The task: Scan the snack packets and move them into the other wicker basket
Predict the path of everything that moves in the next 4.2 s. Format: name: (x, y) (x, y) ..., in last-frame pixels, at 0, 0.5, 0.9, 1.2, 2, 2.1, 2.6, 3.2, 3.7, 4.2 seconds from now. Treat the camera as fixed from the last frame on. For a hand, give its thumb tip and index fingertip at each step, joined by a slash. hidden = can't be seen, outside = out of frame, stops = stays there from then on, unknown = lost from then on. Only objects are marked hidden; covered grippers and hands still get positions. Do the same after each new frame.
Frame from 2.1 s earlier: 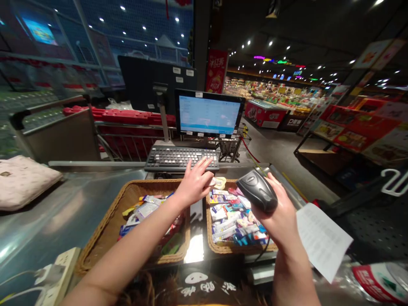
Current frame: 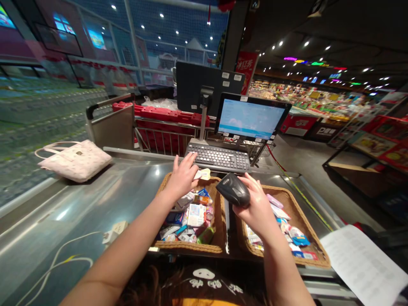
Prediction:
black barcode scanner: (233, 190) (238, 192) (234, 191) (254, 194) (330, 200) (331, 200) (335, 205) (305, 184) (268, 174) (255, 178)
pale yellow snack packet: (203, 174) (196, 196) (198, 201) hidden hidden hidden hidden hidden hidden hidden
pink and yellow snack packet: hidden hidden hidden hidden hidden hidden (305, 213) (288, 181) (261, 161) (244, 159)
left hand: (196, 179)/(198, 174) (197, 203)/(198, 197) (195, 206)/(197, 196) (218, 200)/(217, 192) (288, 230)/(295, 220) (289, 233)/(293, 223) (285, 226)/(283, 221) (259, 186)/(261, 180) (237, 168)/(240, 160) (226, 167)/(227, 161)
right hand: (238, 204)/(232, 187) (241, 205)/(236, 193) (239, 206)/(233, 190) (259, 208)/(254, 189) (325, 212)/(331, 195) (327, 212)/(333, 196) (331, 217)/(338, 200) (301, 195)/(305, 177) (270, 187)/(268, 169) (258, 192)/(253, 174)

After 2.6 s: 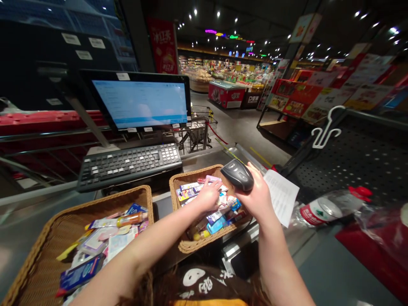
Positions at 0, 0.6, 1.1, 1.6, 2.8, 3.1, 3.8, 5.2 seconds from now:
black barcode scanner: (237, 175) (202, 170) (151, 179) (138, 191) (109, 221) (98, 232) (140, 219) (242, 173)
pink and yellow snack packet: (222, 190) (186, 175) (144, 166) (131, 169) (99, 211) (95, 231) (108, 228) (95, 242)
left hand: (219, 204)/(218, 199) (173, 185)/(175, 176) (123, 182)/(127, 169) (104, 188)/(107, 177) (75, 231)/(74, 222) (73, 250)/(73, 242) (103, 233)/(103, 220) (222, 189)/(214, 186)
right hand: (237, 187)/(238, 169) (202, 182)/(200, 163) (161, 194)/(147, 174) (148, 206)/(132, 188) (123, 233)/(104, 222) (115, 244)/(95, 233) (150, 232)/(135, 218) (240, 185)/(241, 168)

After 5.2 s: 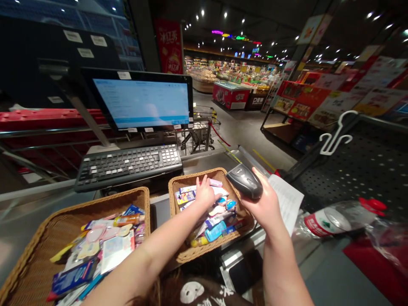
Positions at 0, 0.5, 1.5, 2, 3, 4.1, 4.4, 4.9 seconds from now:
black barcode scanner: (245, 181) (241, 181) (220, 185) (166, 202) (126, 223) (124, 224) (144, 219) (198, 192)
flat white and red packet: hidden (214, 189) (180, 174) (130, 174) (93, 198) (103, 226) (96, 227) (96, 227)
left hand: (223, 195)/(215, 190) (218, 190)/(211, 185) (163, 177)/(164, 180) (79, 185)/(87, 187) (26, 219)/(35, 222) (76, 228)/(83, 220) (116, 215)/(118, 209) (187, 203)/(186, 190)
right hand: (242, 194)/(244, 175) (239, 193)/(240, 176) (220, 199)/(219, 178) (173, 215)/(163, 198) (140, 239)/(122, 226) (135, 239)/(121, 225) (155, 234)/(141, 216) (202, 207)/(196, 189)

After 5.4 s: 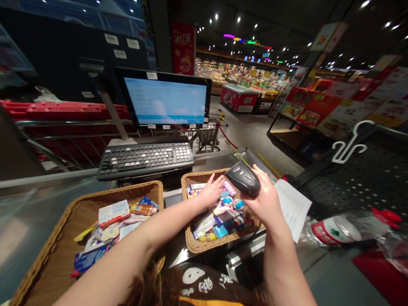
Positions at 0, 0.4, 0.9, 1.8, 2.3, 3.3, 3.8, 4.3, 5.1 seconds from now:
black barcode scanner: (243, 178) (246, 177) (247, 178) (213, 181) (176, 197) (151, 212) (158, 213) (200, 202) (248, 189)
blue and green candy tube: hidden hidden (218, 186) (169, 164) (129, 169) (115, 200) (133, 206) stops
left hand: (220, 197)/(223, 192) (220, 191)/(222, 191) (208, 182)/(209, 184) (142, 173)/(147, 170) (83, 189)/(92, 182) (74, 220)/(85, 215) (104, 216)/(114, 212) (153, 204)/(155, 195) (215, 195)/(215, 190)
right hand: (244, 191)/(243, 176) (247, 190)/(247, 174) (246, 189)/(248, 174) (214, 195)/(210, 174) (183, 212)/(172, 195) (162, 228)/(148, 213) (166, 228)/(154, 215) (203, 216)/(198, 198) (245, 201)/(249, 183)

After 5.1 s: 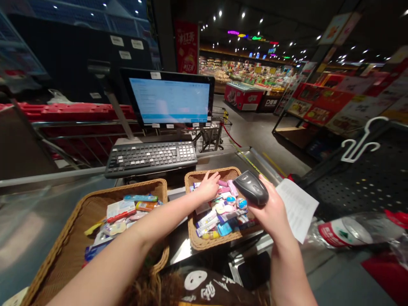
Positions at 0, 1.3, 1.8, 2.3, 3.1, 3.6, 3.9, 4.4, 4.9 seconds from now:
black barcode scanner: (251, 188) (251, 187) (225, 178) (179, 183) (150, 201) (149, 204) (155, 202) (157, 202) (170, 202)
pink candy tube: (221, 182) (214, 179) (180, 166) (136, 163) (108, 168) (114, 174) (126, 190) (138, 211) (144, 213)
left hand: (218, 193)/(218, 188) (198, 176)/(198, 178) (150, 170)/(155, 171) (89, 175)/(97, 176) (52, 186)/(62, 185) (63, 191)/(70, 191) (86, 202)/(93, 204) (106, 219)/(114, 219) (127, 221)/(126, 216)
right hand: (248, 200)/(252, 181) (249, 198)/(252, 179) (224, 193)/(223, 169) (182, 199)/(176, 176) (160, 216)/(144, 200) (159, 220)/(145, 204) (163, 217)/(152, 202) (166, 217)/(154, 207) (179, 216)/(168, 201)

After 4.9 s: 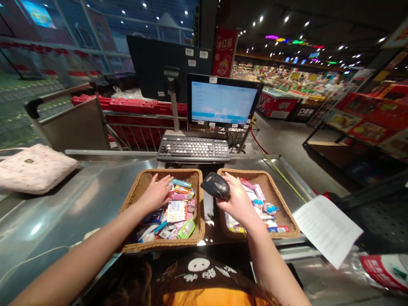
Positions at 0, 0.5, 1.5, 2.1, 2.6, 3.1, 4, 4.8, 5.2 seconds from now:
black barcode scanner: (216, 186) (271, 181) (293, 181) (291, 183) (294, 187) (294, 181) (213, 179) (211, 185) (207, 190)
white and blue snack stick: hidden hidden (227, 181) (227, 181) (228, 181) (244, 161) (191, 149) (186, 159) (182, 177)
left hand: (172, 196)/(171, 192) (234, 184)/(231, 183) (248, 189)/(249, 190) (243, 196)/(244, 194) (244, 194)/(247, 192) (231, 163)/(231, 164) (171, 153)/(175, 153) (167, 163)/(170, 163) (164, 177)/(168, 179)
right hand: (223, 200)/(214, 185) (269, 192)/(271, 176) (290, 191)/(294, 176) (289, 194)/(292, 178) (291, 198)/(296, 183) (287, 193)/(298, 172) (219, 192)/(211, 176) (217, 199)/(209, 184) (213, 204)/(205, 190)

